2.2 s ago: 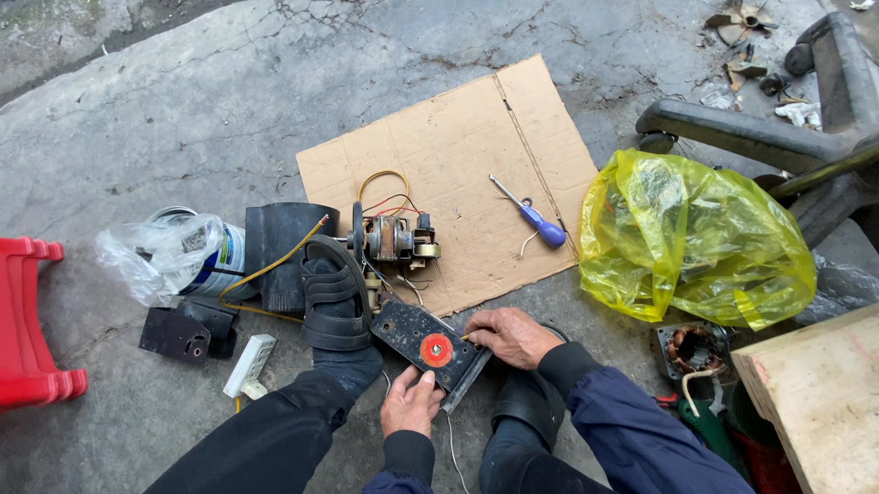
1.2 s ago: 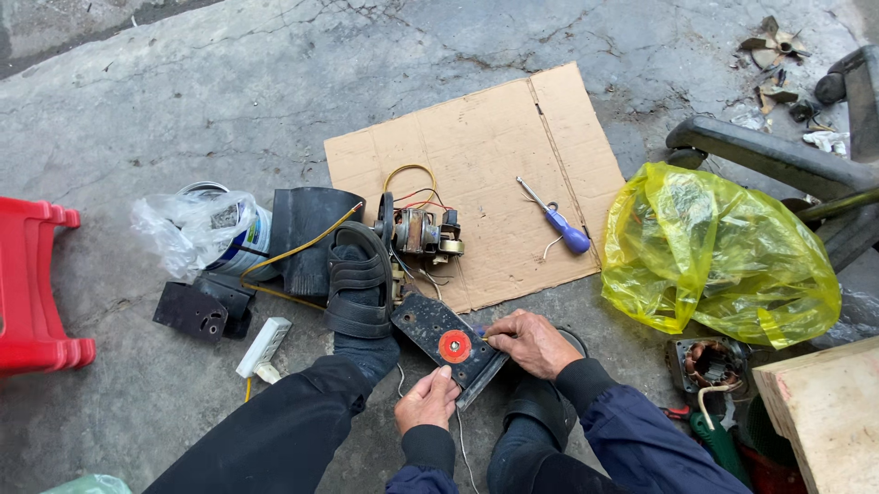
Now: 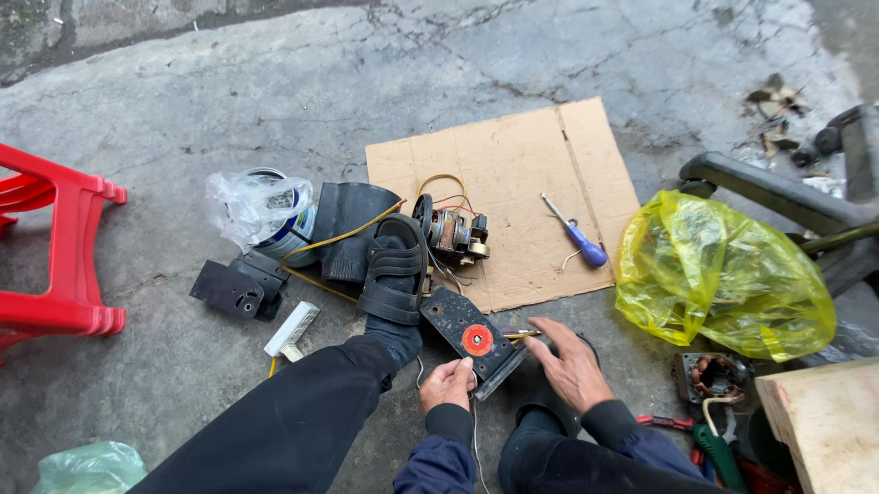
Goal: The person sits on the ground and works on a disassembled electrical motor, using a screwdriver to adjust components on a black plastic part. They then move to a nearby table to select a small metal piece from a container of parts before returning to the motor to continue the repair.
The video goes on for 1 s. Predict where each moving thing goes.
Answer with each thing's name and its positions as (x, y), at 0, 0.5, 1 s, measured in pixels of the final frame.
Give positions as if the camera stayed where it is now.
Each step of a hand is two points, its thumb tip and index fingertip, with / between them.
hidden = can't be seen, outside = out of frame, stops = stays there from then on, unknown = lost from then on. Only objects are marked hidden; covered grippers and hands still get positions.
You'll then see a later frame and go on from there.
black plastic bracket with red knob: (470, 338) (468, 328) (488, 356)
left hand: (467, 360)/(466, 362) (461, 371)/(451, 359) (564, 377)/(592, 406)

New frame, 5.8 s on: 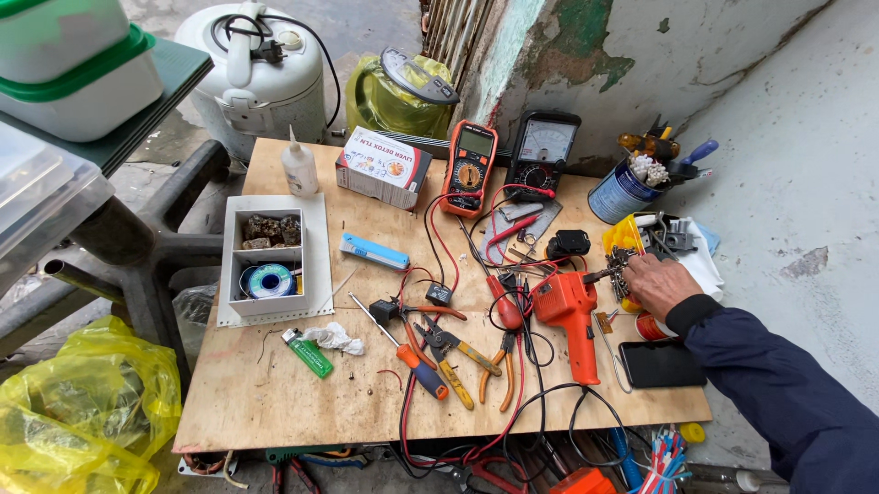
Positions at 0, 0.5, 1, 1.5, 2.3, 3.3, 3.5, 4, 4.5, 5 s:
small metal screw: hidden hidden (608, 317) (512, 436) (435, 426) (435, 439) (449, 444) hidden hidden hidden
small metal nut: hidden hidden hidden hidden (469, 422) (480, 405) (483, 408) hidden hidden hidden
right hand: (629, 286)/(632, 280) (628, 292)/(630, 279) (617, 310)/(613, 302) (522, 438)/(511, 436) (485, 429)/(472, 403) (494, 396)/(480, 401) (494, 392)/(482, 405) (459, 392)/(459, 381) (402, 345)/(400, 349) (662, 292)/(662, 277)

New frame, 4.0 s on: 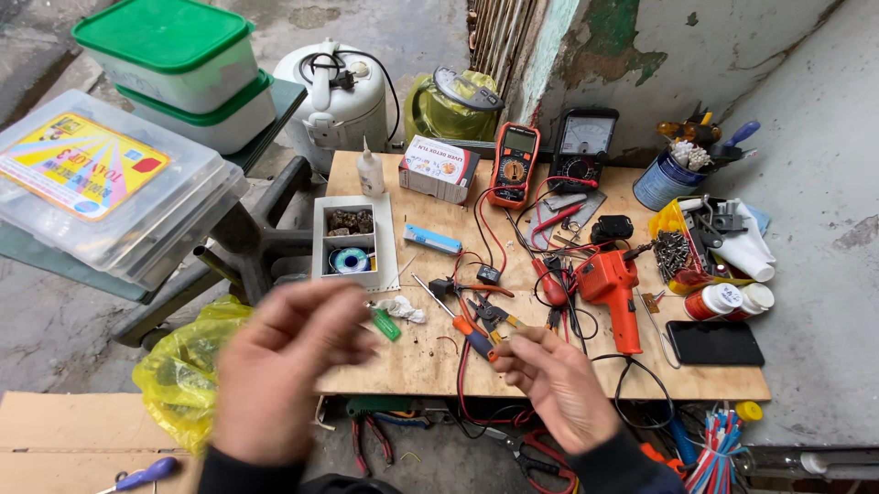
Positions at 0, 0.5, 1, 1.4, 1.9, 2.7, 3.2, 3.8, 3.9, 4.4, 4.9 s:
left hand: (365, 308)/(362, 294) (373, 322)/(372, 329) (397, 335)/(390, 346) (395, 340)/(388, 344) (393, 343)/(386, 347) (398, 338)/(393, 343) stops
right hand: (510, 345)/(510, 337) (461, 317)/(459, 321) (711, 271)/(710, 256) (684, 254)/(678, 240) (668, 249)/(669, 240) (663, 249)/(664, 245) (661, 249)/(662, 240) (655, 245)/(660, 243) (659, 248)/(661, 245) (661, 248)/(663, 239) (664, 250)/(665, 251)

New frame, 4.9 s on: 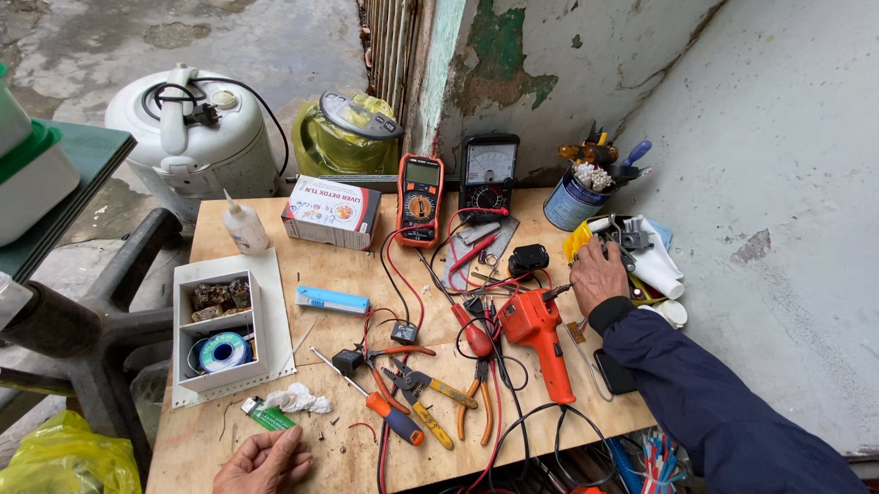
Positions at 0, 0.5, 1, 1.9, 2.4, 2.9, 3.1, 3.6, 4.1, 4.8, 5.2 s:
right hand: (580, 273)/(582, 272) (581, 323)/(575, 301) (587, 322)/(590, 306) (604, 286)/(603, 268) (622, 261)/(614, 252) (606, 271)/(601, 254) (606, 267)/(603, 254) (609, 249)/(608, 243) (596, 260)/(603, 256) stops

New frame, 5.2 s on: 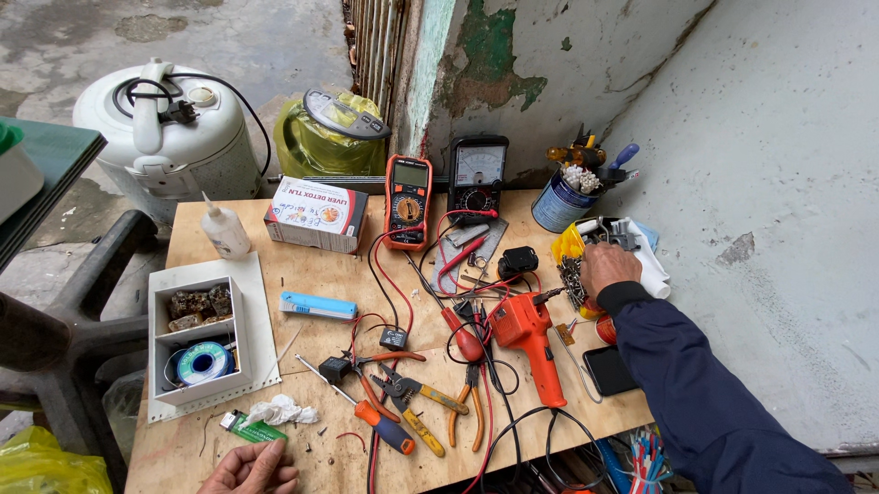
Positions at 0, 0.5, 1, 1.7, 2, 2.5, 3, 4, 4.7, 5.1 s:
small metal bolt: hidden (589, 252) (603, 245) hidden hidden hidden (289, 493) (259, 462) hidden hidden
left hand: (281, 445)/(283, 450) (281, 443)/(281, 447) (281, 442)/(280, 447) (280, 446)/(281, 450) (280, 444)/(281, 451) (272, 448)/(276, 455) (231, 486)/(228, 481) outside outside outside
right hand: (584, 261)/(591, 262) (601, 248)/(599, 248) (609, 243)/(608, 250) (583, 258)/(583, 255) (582, 259)/(586, 261) (575, 257)/(583, 273) (294, 484)/(306, 492) (284, 464)/(275, 460) (391, 432)/(403, 405) (401, 444)/(397, 409)

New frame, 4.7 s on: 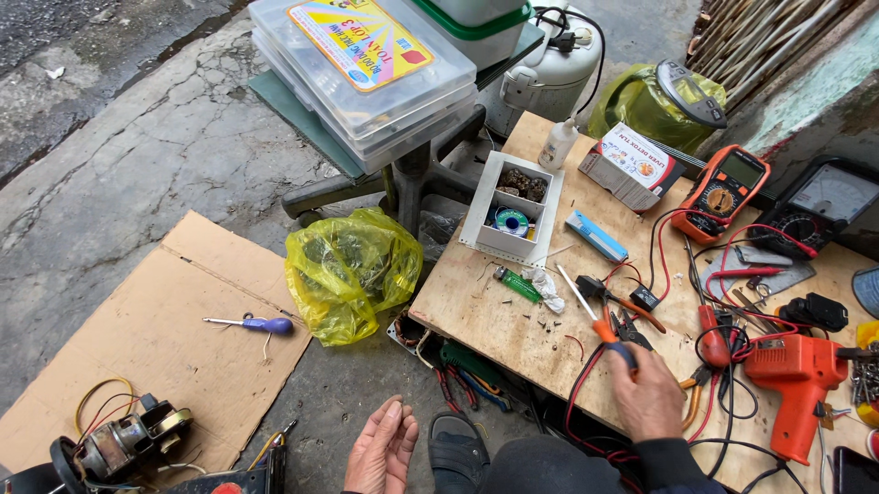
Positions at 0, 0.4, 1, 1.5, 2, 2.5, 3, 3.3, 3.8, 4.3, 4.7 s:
black plastic bracket with red knob: (227, 484) (227, 484) (227, 484) (227, 484) (227, 484) outside outside outside outside stops
orange and blue screwdriver: (603, 329) (642, 326) (497, 371) (438, 396) outside outside outside outside outside outside outside
small metal screw: hidden (397, 391) (309, 450) (291, 476) outside outside outside hidden hidden hidden hidden
left hand: (394, 409)/(397, 399) (388, 403)/(395, 381) (299, 458)/(313, 445) (278, 484)/(290, 478) outside outside outside outside outside outside outside/(261, 493)
right hand: (612, 357)/(624, 348) (683, 349)/(690, 324) (544, 323)/(514, 343) (470, 392)/(461, 373) outside outside outside outside outside outside outside

